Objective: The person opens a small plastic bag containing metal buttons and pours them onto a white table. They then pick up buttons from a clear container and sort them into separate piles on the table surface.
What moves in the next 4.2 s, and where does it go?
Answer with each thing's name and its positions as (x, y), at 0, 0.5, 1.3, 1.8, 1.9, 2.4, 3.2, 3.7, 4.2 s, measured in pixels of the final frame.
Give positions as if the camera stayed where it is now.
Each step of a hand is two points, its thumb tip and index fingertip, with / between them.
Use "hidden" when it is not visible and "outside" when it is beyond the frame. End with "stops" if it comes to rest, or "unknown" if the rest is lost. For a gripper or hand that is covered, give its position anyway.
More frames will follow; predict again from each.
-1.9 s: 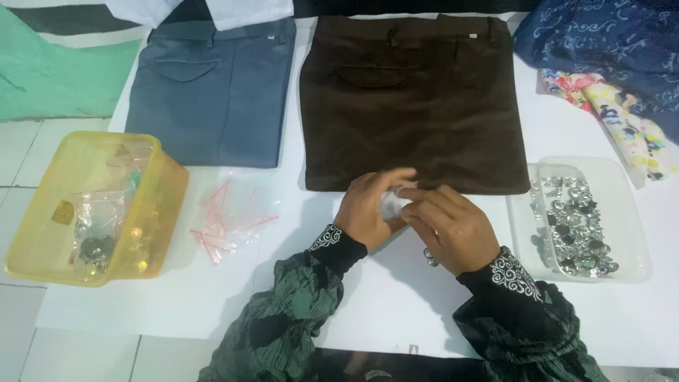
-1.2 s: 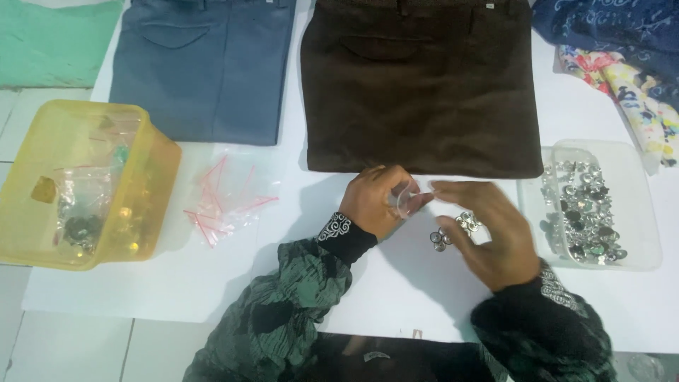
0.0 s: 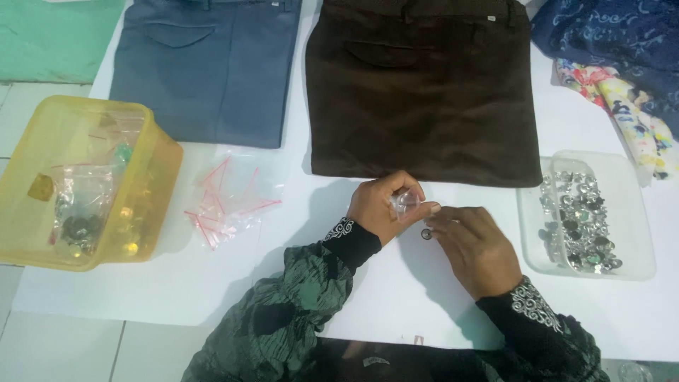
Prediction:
left hand: (437, 208)/(418, 201) (419, 221)/(424, 186) (414, 216)/(421, 181) (433, 204)/(424, 194) (433, 207)/(424, 196) (433, 213)/(422, 199) (425, 197)/(419, 185) (425, 201)/(420, 190) (421, 207)/(415, 196)
right hand: (431, 228)/(431, 222) (407, 219)/(414, 211) (408, 215)/(406, 213) (430, 244)/(416, 223) (430, 241)/(417, 228) (449, 204)/(442, 198) (421, 239)/(409, 217) (437, 216)/(428, 213) (421, 194)/(414, 188)

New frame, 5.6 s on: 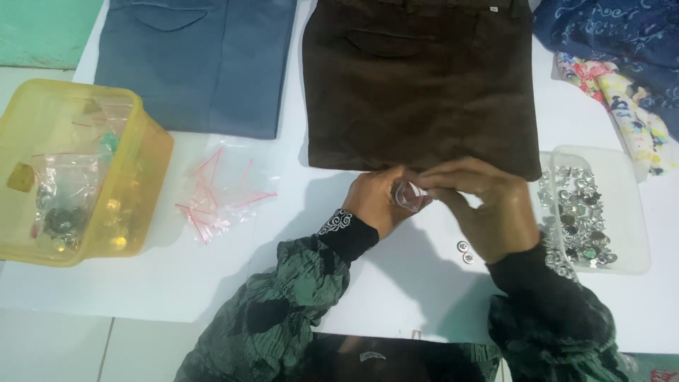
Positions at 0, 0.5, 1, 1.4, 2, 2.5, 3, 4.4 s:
small clear zip bag: (410, 194) (406, 195) (406, 194) (408, 195) (408, 195) (409, 196) (408, 196) (424, 177)
right hand: (425, 185)/(418, 182) (462, 246)/(454, 221) (454, 249)/(445, 239) (454, 238)/(447, 239) (472, 252)/(460, 245) (463, 252)/(457, 245) (457, 256)/(444, 247) (466, 170)/(465, 145)

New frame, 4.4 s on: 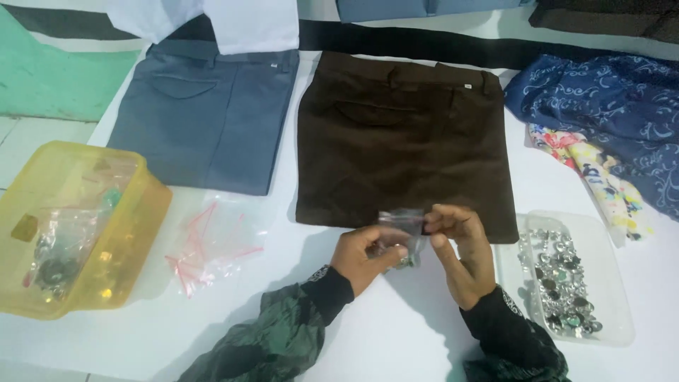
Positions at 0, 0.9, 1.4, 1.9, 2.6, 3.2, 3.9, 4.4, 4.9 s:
small clear zip bag: (400, 237) (406, 220) (411, 224) (399, 236) (392, 237) (392, 250) (393, 244) (391, 244) (405, 233)
left hand: (405, 252)/(407, 240) (397, 243)/(393, 218) (399, 246)/(397, 228) (398, 236)/(394, 231) (393, 231)/(393, 230) (399, 241)/(397, 236) (391, 228)/(397, 234) (391, 228)/(390, 232) (394, 230)/(398, 223)
right hand: (437, 233)/(436, 209) (410, 240)/(409, 237) (406, 237)/(402, 241) (397, 242)/(394, 247) (404, 241)/(401, 240) (407, 242)/(403, 243) (409, 238)/(403, 239) stops

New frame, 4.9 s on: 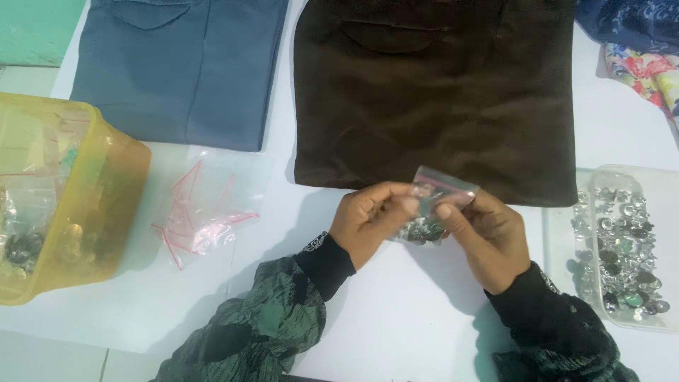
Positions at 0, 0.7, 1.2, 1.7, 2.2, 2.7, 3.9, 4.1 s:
small clear zip bag: (433, 205) (442, 179) (423, 178) (432, 182) (433, 202) (426, 224) (422, 217) (417, 222)
left hand: (418, 204)/(424, 193) (427, 215)/(425, 189) (426, 216)/(424, 183) (425, 219)/(420, 180) (422, 212)/(422, 200) (428, 215)/(423, 207) (413, 211)/(418, 201) (415, 231)/(423, 203)
right hand: (438, 208)/(434, 207) (435, 214)/(440, 193) (447, 208)/(435, 191) (439, 213)/(443, 195) (431, 214)/(433, 205) (434, 214)/(430, 211) (436, 215)/(430, 211) (428, 216)/(425, 208)

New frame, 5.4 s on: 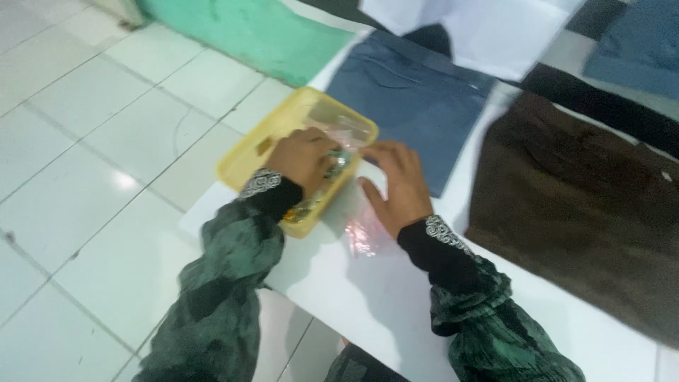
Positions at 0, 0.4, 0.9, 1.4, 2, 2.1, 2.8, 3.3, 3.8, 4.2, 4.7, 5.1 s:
left hand: (331, 158)/(336, 147) (389, 154)/(395, 143) outside outside outside outside outside (577, 328)/(588, 332) outside outside outside outside
right hand: (364, 178)/(363, 151) (444, 307)/(447, 280) outside outside outside outside outside (578, 368)/(579, 365) outside outside outside outside

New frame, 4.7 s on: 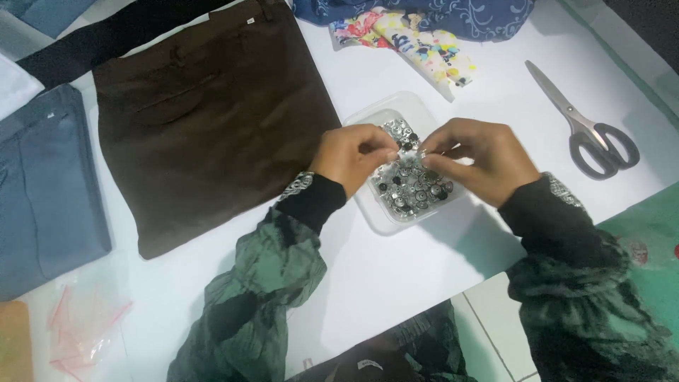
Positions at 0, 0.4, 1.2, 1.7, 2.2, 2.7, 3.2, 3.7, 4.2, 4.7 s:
handful of metal buttons: hidden hidden hidden hidden (452, 142) (384, 179) (327, 210) (278, 237) (265, 244) (247, 246)
left hand: (395, 151)/(395, 145) (412, 143)/(414, 142) (399, 170)/(399, 174) (393, 166)/(394, 171) (400, 180)/(403, 186) (391, 131)/(397, 127) (324, 181)/(342, 166) (228, 242)/(248, 231) (212, 243)/(230, 226) (351, 191)/(363, 172)
right hand: (425, 164)/(420, 154) (446, 141)/(435, 137) (428, 183)/(431, 177) (426, 178)/(430, 171) (458, 139)/(457, 148) (439, 175)/(440, 170) (429, 170)/(429, 163) (270, 253)/(266, 246) (267, 254)/(247, 242) (409, 170)/(388, 159)

